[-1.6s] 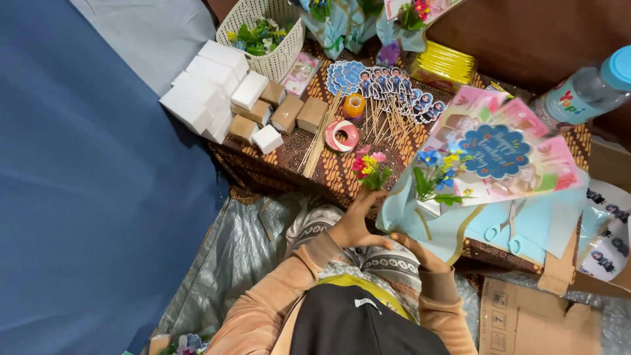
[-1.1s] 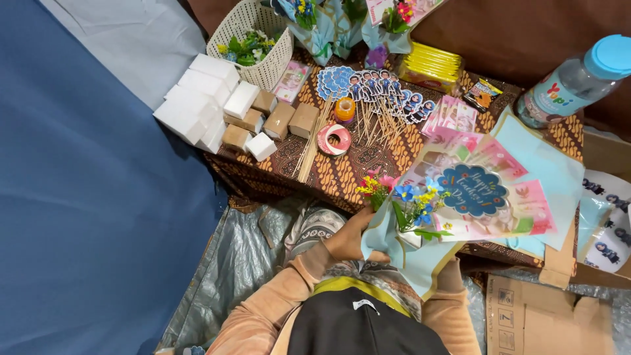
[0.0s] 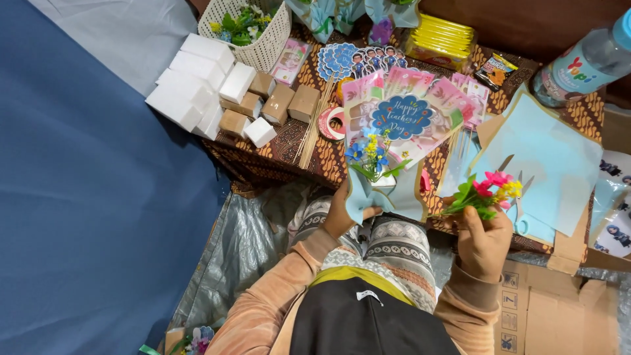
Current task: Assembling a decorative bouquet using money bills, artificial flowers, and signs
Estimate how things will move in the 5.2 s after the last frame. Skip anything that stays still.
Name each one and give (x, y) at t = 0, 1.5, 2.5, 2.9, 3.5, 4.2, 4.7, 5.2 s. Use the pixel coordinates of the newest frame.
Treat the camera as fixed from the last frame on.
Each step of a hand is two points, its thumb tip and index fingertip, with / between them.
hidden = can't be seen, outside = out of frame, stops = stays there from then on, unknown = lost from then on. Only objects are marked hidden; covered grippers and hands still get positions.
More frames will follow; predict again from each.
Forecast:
money bouquet with blue wrap and Teachers' Day sign: (394, 143) (403, 153) (412, 162) (416, 168) (414, 164) (415, 165) (415, 165) (422, 176)
pink and red artificial flower sprig: (485, 193) (467, 225) (474, 195) (450, 185) (445, 187) (449, 202) (440, 204) (471, 193)
blue artificial flower sprig: (371, 156) (488, 201) (464, 179) (436, 183) (441, 178) (440, 181) (427, 183) (440, 185)
left hand: (383, 211)/(367, 182) (372, 202)/(363, 176) (375, 207)/(365, 181) (393, 217)/(378, 186) stops
right hand: (469, 209)/(464, 201) (445, 223)/(445, 207) (446, 199)/(469, 180) (421, 195)/(441, 196) (422, 190)/(437, 194) (422, 191)/(438, 203) (417, 196)/(433, 208) (418, 201)/(441, 186)

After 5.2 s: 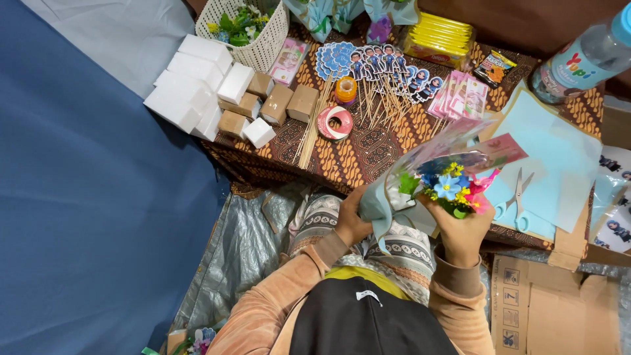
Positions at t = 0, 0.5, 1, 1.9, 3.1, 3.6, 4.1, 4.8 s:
money bouquet with blue wrap and Teachers' Day sign: (422, 176) (420, 169) (428, 167) (435, 162) (393, 68) (370, 58) (386, 66) (391, 69)
pink and red artificial flower sprig: (471, 197) (458, 204) (454, 202) (527, 216) (409, 172) (438, 147) (381, 86) (366, 77)
blue artificial flower sprig: (441, 184) (440, 181) (443, 180) (441, 173) (404, 76) (379, 65) (409, 75) (409, 79)
left hand: (390, 217)/(377, 189) (390, 218)/(379, 188) (389, 216)/(380, 191) (406, 234)/(396, 203) (373, 151)/(354, 121) (361, 138)/(353, 114) (368, 138)/(354, 109) (370, 140)/(354, 117)
right hand: (419, 201)/(441, 186) (429, 193)/(439, 192) (429, 193)/(438, 195) (519, 212)/(520, 194) (408, 189)/(415, 187) (431, 175)/(435, 170) (377, 111)/(379, 111) (368, 100)/(375, 116)

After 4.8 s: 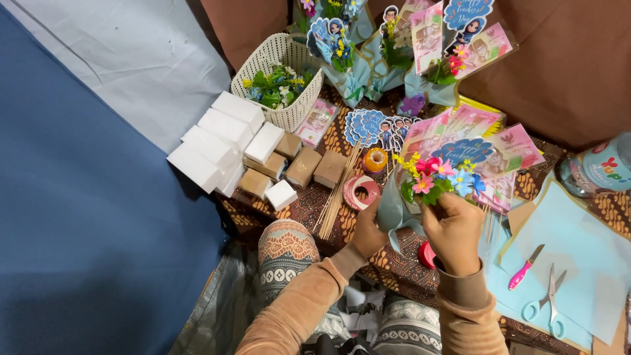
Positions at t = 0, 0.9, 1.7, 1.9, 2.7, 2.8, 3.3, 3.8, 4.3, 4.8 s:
money bouquet with blue wrap and Teachers' Day sign: (444, 168) (440, 168) (435, 168) (418, 156) (434, 181) (436, 181) (436, 186) (422, 171) (423, 184) (390, 154)
pink and red artificial flower sprig: (424, 177) (416, 178) (405, 183) (391, 163) (407, 189) (408, 189) (409, 195) (397, 179) (398, 188) (370, 161)
blue artificial flower sprig: (463, 181) (458, 181) (455, 183) (435, 166) (450, 191) (452, 190) (452, 196) (439, 181) (435, 195) (405, 162)
left hand: (416, 234)/(399, 206) (412, 227)/(397, 207) (412, 231)/(395, 202) (402, 218)/(390, 198) (409, 234)/(397, 207) (409, 234)/(398, 206) (408, 233)/(394, 202) (400, 225)/(392, 205) (397, 238)/(384, 209) (381, 223)/(369, 198)
right hand: (423, 200)/(430, 219) (418, 204)/(427, 220) (412, 207)/(412, 209) (428, 206)/(433, 202) (418, 207)/(423, 215) (421, 205)/(423, 213) (417, 210)/(421, 220) (413, 208)/(425, 205) (430, 204)/(447, 201) (432, 203)/(451, 197)

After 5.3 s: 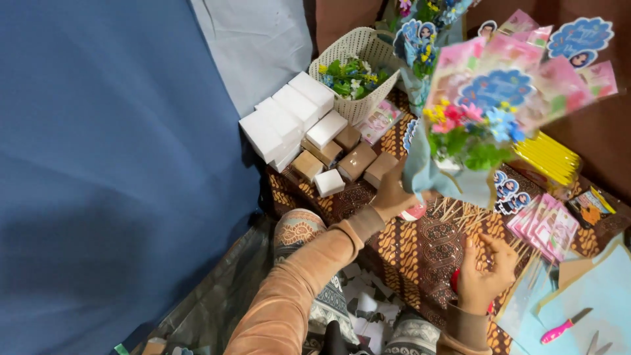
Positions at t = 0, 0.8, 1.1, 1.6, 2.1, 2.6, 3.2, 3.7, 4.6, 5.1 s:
money bouquet with blue wrap and Teachers' Day sign: (483, 118) (472, 91) (444, 53) (362, 49) (412, 55) (426, 70) (440, 69) (409, 53) (345, 65) (405, 78)
pink and red artificial flower sprig: (452, 123) (471, 87) (434, 54) (340, 72) (407, 59) (440, 58) (447, 67) (398, 73) (326, 82) (378, 80)
blue artificial flower sprig: (498, 130) (493, 77) (468, 47) (376, 45) (428, 35) hidden hidden (431, 39) (360, 57) (422, 77)
white artificial flower sprig: hidden hidden hidden hidden hidden hidden hidden hidden (397, 5) (464, 183)
left hand: (436, 197)/(427, 164) (435, 154)/(434, 128) (416, 116)/(408, 86) (389, 93)/(376, 84) (393, 103)/(375, 86) (400, 108)/(387, 83) (408, 111)/(396, 87) (401, 100)/(372, 82) (383, 121)/(359, 113) (414, 161)/(396, 141)
right hand: (471, 244)/(482, 236) (400, 230)/(403, 221) (400, 225)/(403, 213) (355, 97)/(354, 81) (350, 82)/(344, 69) (355, 96)/(353, 67) (356, 95)/(354, 86) (346, 96)/(336, 92) (410, 14)/(406, 17) (469, 196)/(464, 184)

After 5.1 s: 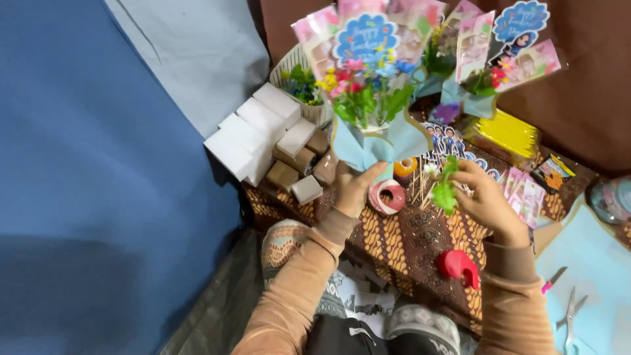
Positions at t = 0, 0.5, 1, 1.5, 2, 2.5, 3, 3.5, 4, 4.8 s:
money bouquet with blue wrap and Teachers' Day sign: (370, 79) (428, 143) (419, 165) (424, 168) (441, 192) (434, 217) (432, 222) (445, 220) (449, 223) (452, 228)
pink and red artificial flower sprig: (342, 84) (402, 138) (396, 167) (401, 167) (412, 190) (409, 218) (408, 217) (420, 222) (420, 224) (425, 230)
blue artificial flower sprig: (387, 77) (441, 146) (434, 172) (438, 176) (454, 201) (447, 229) (442, 232) (456, 234) (460, 233) (463, 240)
white artificial flower sprig: (442, 184) (423, 247) (430, 251) (501, 278) (536, 301) (557, 317) (550, 341) (541, 340) (489, 302) (522, 322)
left hand: (390, 165)/(369, 144) (417, 217)/(395, 188) (406, 231)/(400, 211) (410, 238)/(397, 213) (417, 265)/(410, 237) (412, 286)/(408, 257) (401, 286)/(395, 251) (412, 284)/(403, 252) (417, 283)/(404, 252) (419, 282)/(407, 255)
right hand: (448, 191)/(442, 179) (459, 260)/(461, 252) (407, 270)/(414, 274) (456, 289)/(451, 290) (483, 315)/(485, 304) (490, 314)/(490, 310) (486, 315)/(491, 308) (492, 319)/(499, 316) (453, 294)/(453, 296) (466, 291)/(468, 289)

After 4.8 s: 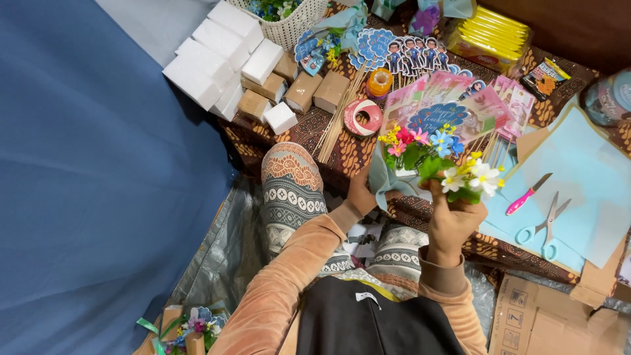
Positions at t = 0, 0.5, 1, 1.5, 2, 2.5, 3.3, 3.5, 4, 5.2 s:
money bouquet with blue wrap and Teachers' Day sign: (432, 133) (424, 134) (426, 134) (428, 132) (428, 133) (426, 133) (424, 132) (429, 134) (428, 136) (389, 101)
pink and red artificial flower sprig: (404, 141) (396, 142) (397, 143) (399, 140) (398, 141) (395, 142) (393, 141) (398, 143) (397, 145) (357, 108)
blue artificial flower sprig: (444, 143) (439, 139) (442, 141) (446, 139) (445, 140) (441, 139) (441, 142) (446, 145) (443, 147) (406, 108)
white artificial flower sprig: (466, 178) (442, 165) (435, 165) (433, 159) (433, 161) (426, 162) (417, 163) (423, 162) (422, 168) (387, 128)
left hand: (403, 194)/(389, 170) (400, 193)/(387, 165) (402, 195)/(390, 166) (402, 195)/(389, 168) (403, 195)/(390, 167) (400, 194)/(387, 167) (399, 190)/(385, 163) (400, 194)/(387, 166) (398, 192)/(386, 167) (386, 177)/(375, 149)
right hand: (433, 179)/(434, 176) (422, 177)/(421, 179) (420, 175)/(416, 180) (417, 174)/(417, 178) (423, 176)/(418, 185) (416, 175)/(412, 184) (410, 170)/(413, 183) (414, 172)/(418, 193) (414, 178)/(415, 194) (456, 172)/(460, 168)

